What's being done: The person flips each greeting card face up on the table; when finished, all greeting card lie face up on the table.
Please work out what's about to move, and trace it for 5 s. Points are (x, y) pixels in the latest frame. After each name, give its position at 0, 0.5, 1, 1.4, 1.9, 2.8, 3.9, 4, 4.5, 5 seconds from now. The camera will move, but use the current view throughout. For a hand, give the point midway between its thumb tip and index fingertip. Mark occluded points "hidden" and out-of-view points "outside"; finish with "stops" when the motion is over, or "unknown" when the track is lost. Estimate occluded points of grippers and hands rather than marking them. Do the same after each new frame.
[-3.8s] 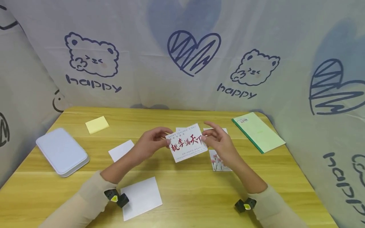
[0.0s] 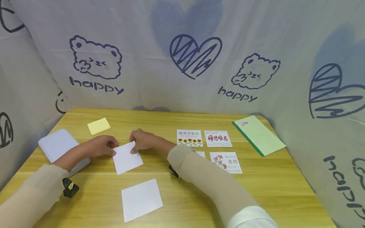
white card with pink carnations: (128, 158) (128, 157) (128, 158) (128, 155) (145, 149) (176, 156) (185, 141) (185, 139) (180, 150) (183, 160)
left hand: (119, 149) (121, 147) (123, 147) (124, 141) (137, 136) (169, 140) (169, 132) (168, 132) (171, 136) (177, 141)
right hand: (132, 145) (132, 144) (133, 145) (136, 136) (152, 128) (185, 142) (197, 132) (198, 131) (192, 135) (184, 142)

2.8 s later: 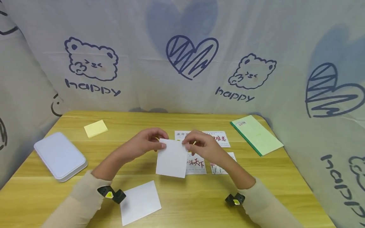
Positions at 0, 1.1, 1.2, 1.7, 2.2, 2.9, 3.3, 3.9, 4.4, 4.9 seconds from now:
white card with pink carnations: (172, 158) (181, 143) (181, 141) (176, 152) (179, 162) (179, 127) (176, 138) (161, 139) (158, 139) (158, 139)
left hand: (167, 141) (166, 133) (166, 133) (168, 137) (174, 142) (162, 127) (159, 128) (150, 127) (148, 129) (149, 131)
right hand: (182, 143) (195, 133) (195, 132) (189, 136) (181, 143) (196, 129) (189, 125) (172, 129) (167, 130) (167, 131)

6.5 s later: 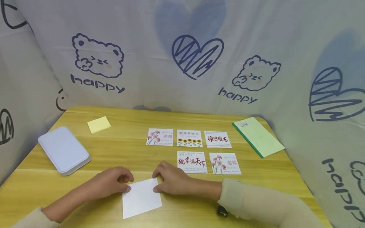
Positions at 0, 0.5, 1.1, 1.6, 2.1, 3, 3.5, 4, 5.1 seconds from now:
white card with red blossom branch: (142, 198) (142, 197) (151, 177) (170, 153) (174, 155) (180, 136) (178, 135) (174, 123) (163, 151)
left hand: (134, 182) (133, 183) (143, 162) (161, 139) (168, 137) (167, 132) (165, 128) (162, 123) (154, 135)
right hand: (154, 181) (154, 179) (165, 161) (184, 141) (187, 142) (195, 128) (194, 126) (188, 131) (177, 139)

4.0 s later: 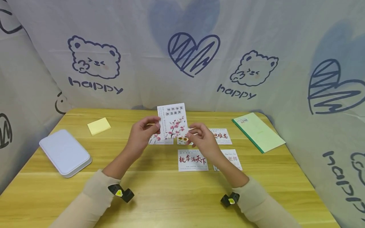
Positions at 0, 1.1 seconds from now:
white card with red blossom branch: (173, 122) (162, 150)
left hand: (161, 122) (153, 134)
right hand: (187, 129) (176, 138)

